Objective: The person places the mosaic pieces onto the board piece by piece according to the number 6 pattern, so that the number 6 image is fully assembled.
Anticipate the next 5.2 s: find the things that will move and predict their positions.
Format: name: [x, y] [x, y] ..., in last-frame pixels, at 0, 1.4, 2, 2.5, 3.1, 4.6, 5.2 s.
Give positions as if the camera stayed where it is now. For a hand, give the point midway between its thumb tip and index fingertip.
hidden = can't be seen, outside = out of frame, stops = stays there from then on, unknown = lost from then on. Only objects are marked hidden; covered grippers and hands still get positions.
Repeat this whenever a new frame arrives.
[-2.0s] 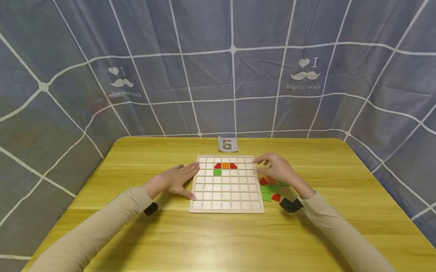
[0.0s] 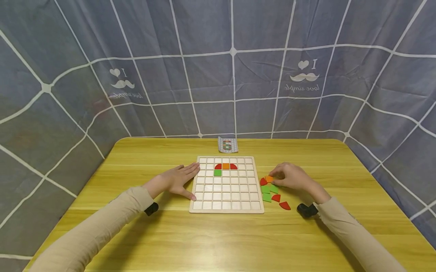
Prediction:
orange square tile: [270, 179] [252, 171] [238, 170] [226, 173] [218, 176] [217, 180] [218, 180]
right hand: [269, 181] [251, 172] [236, 172] [225, 175] [217, 178] [217, 182] [221, 181]

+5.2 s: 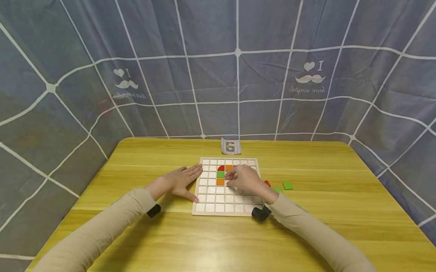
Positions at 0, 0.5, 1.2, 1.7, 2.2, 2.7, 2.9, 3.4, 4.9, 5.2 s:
green square tile: [287, 186] [287, 186] [287, 186] [287, 186] [287, 186] [288, 185] [288, 186] [288, 186] [269, 179] [262, 178]
right hand: [224, 183] [238, 179] [267, 180] [285, 182] [293, 184] [287, 186] [285, 186] [286, 187] [267, 181] [258, 180]

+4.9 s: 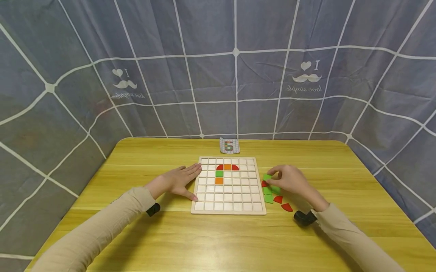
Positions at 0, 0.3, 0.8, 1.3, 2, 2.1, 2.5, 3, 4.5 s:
green square tile: [267, 178] [260, 176] [243, 175] [232, 177] [228, 180] stops
right hand: [265, 180] [256, 179] [240, 178] [229, 179] [225, 182] [225, 182] [225, 183] [232, 178] [263, 182]

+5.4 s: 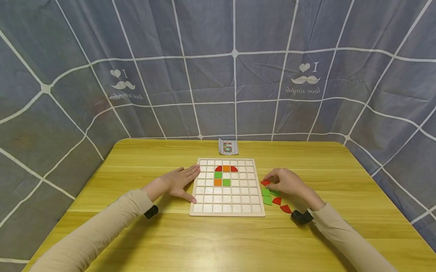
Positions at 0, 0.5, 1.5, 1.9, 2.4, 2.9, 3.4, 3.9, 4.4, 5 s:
red quarter-circle tile: [266, 182] [264, 179] [242, 178] [236, 180] stops
right hand: [263, 185] [261, 182] [240, 181] [233, 184] [231, 185] [232, 185] [240, 181] [254, 181] [267, 187] [271, 189]

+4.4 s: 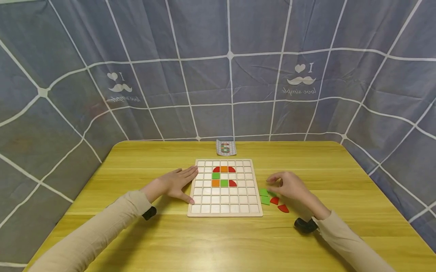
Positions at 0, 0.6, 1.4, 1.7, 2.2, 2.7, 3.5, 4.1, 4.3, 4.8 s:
green square tile: [272, 193] [272, 190] [274, 189] [274, 189] [267, 185] [253, 184] [237, 188] [234, 191] stops
right hand: [265, 187] [269, 190] [272, 191] [273, 190] [266, 186] [250, 186] [235, 190] [232, 192] stops

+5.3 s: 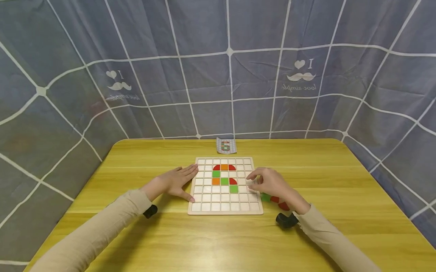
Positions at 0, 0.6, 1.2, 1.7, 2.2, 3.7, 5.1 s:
red quarter-circle tile: [283, 206] [283, 206] [284, 207] [285, 200] [285, 198] [282, 193] [242, 193]
right hand: [246, 185] [264, 189] [277, 200] [281, 200] [279, 200] [279, 195] [238, 196]

